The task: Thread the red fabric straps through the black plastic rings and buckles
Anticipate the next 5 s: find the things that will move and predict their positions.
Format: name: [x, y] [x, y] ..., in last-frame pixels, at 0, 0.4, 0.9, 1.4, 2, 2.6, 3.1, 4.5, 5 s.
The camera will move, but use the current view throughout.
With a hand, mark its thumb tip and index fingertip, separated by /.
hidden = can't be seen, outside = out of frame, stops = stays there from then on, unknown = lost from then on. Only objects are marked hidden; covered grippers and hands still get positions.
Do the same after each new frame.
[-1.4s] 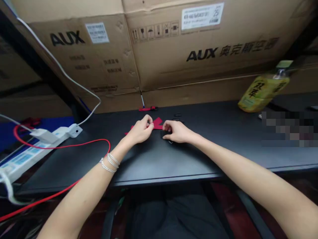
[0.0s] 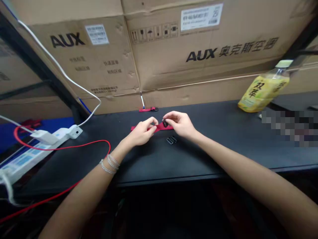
black plastic slider buckle: [165, 123] [160, 125] stops
left hand: [157, 128]/[157, 128] [158, 130]/[158, 129] [157, 127]/[157, 127] [155, 127]/[156, 126] [159, 131]/[159, 129] [162, 131]/[158, 131] [160, 129]/[157, 129] [164, 132]/[162, 125] [164, 130]/[163, 122]
right hand: [165, 121]/[164, 119] [162, 126]/[160, 124] [162, 123]/[163, 124] [160, 128]/[162, 126] [161, 130]/[160, 128] [163, 129]/[160, 127] [161, 126]/[159, 127] [162, 127]/[162, 128] [161, 125]/[162, 127]

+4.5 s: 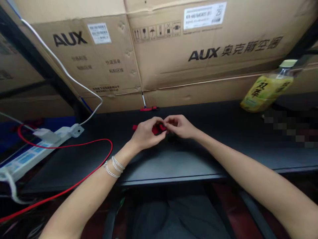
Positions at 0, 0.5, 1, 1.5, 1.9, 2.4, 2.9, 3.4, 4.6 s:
red fabric strap: [158, 129] [159, 127] [161, 125] [161, 126] [158, 127] [160, 123] [160, 115] [165, 116] [151, 117]
black plastic slider buckle: [162, 127] [162, 125] [163, 124] [163, 123] [162, 123] [158, 119] [154, 114] [156, 119] [147, 120]
left hand: [165, 132]/[164, 124] [165, 129]/[165, 122] [165, 129]/[166, 118] [165, 128]/[166, 119] [165, 128]/[164, 118] [162, 123]/[159, 113] [158, 118]/[153, 109] [160, 124]/[158, 114] [156, 121]/[153, 119]
right hand: [163, 127]/[164, 128] [163, 124]/[163, 127] [164, 124]/[165, 127] [165, 124]/[167, 127] [165, 123]/[166, 126] [164, 124]/[164, 126] [172, 118]/[173, 119] [173, 111]/[175, 112] [172, 146]/[170, 138]

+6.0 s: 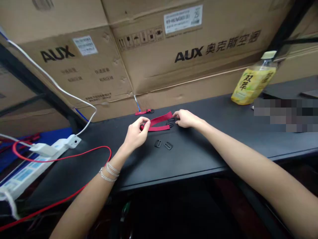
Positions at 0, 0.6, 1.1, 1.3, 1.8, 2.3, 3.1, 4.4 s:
red fabric strap: [155, 120] [156, 132] [157, 137] [155, 131] [150, 126] stops
black plastic buckle: [170, 122] [170, 122] [170, 122] [171, 124] [170, 124] [165, 121] [161, 119] [160, 120]
left hand: [150, 122]/[150, 124] [152, 125]/[152, 127] [154, 138]/[152, 138] [152, 135]/[151, 135] [148, 131]/[154, 128] [151, 130]/[153, 135] stops
right hand: [178, 123]/[173, 117] [171, 126]/[170, 126] [172, 125]/[173, 127] [173, 123]/[173, 126] [172, 128]/[169, 124] [167, 123]/[165, 121] [163, 122]/[166, 119] [162, 127]/[164, 123]

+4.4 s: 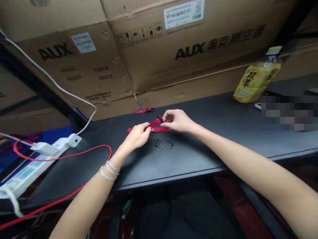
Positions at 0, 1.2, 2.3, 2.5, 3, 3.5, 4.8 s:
red fabric strap: [153, 125] [140, 111] [140, 111] [140, 114] [143, 119] [143, 119] [139, 131]
black plastic buckle: [160, 119] [141, 105] [143, 128] [145, 129] [153, 125] [154, 124] hidden
left hand: [151, 128]/[152, 133] [143, 115]/[146, 115] [143, 115]/[146, 115] [143, 115]/[146, 113] [143, 115]/[142, 113] [145, 115]/[141, 113] [150, 137]/[151, 130]
right hand: [162, 126]/[164, 122] [163, 117]/[163, 116] [162, 123]/[161, 122] [161, 124]/[160, 123] [154, 136]/[157, 133] [158, 126]/[160, 128] [148, 143]/[147, 136]

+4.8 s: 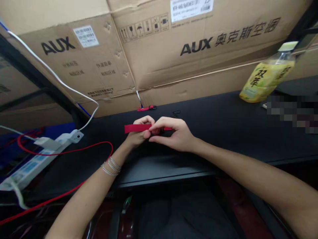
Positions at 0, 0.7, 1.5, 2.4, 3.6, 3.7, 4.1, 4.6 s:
black plastic buckle: hidden [154, 122] [152, 121] [147, 117] stops
left hand: [152, 135]/[153, 128] [154, 126]/[150, 123] [156, 127]/[149, 122] [154, 125]/[144, 120] stops
right hand: [151, 142]/[149, 134] [155, 129]/[149, 128] [155, 130]/[150, 128] [155, 131]/[152, 127] [155, 130]/[152, 127] [155, 130]/[152, 127] [155, 130]/[152, 126] [153, 133]/[151, 127]

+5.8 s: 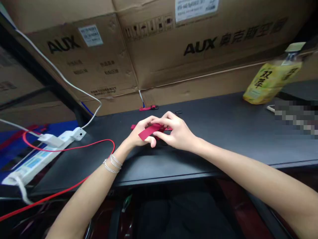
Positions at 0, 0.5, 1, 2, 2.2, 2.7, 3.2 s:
red fabric strap: [152, 129] [153, 128] [153, 129] [159, 128] [160, 128] [161, 128] [154, 133]
left hand: [154, 148]/[161, 125] [159, 146]/[164, 125] [160, 149]/[163, 124] [160, 139]/[165, 124] [164, 139]/[164, 125] [165, 138]/[160, 136] [158, 155]/[156, 145]
right hand: [156, 133]/[151, 124] [157, 131]/[153, 123] [158, 131]/[152, 122] [159, 131]/[162, 129] [159, 130]/[163, 129] [160, 130]/[164, 130] [155, 137]/[156, 135]

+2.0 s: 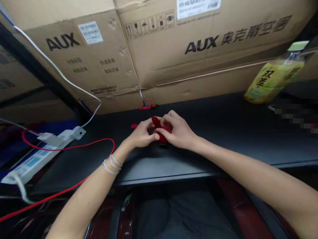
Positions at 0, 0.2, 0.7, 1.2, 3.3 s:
red fabric strap: [160, 127] [161, 127] [161, 128] [155, 132] [154, 142]
left hand: [161, 139]/[165, 123] [165, 138]/[164, 124] [165, 137]/[161, 135] [159, 154]/[156, 144] [158, 158]/[160, 146]
right hand: [159, 130]/[162, 128] [160, 129]/[164, 129] [161, 129]/[165, 129] [156, 136]/[157, 134] [153, 147]/[154, 146]

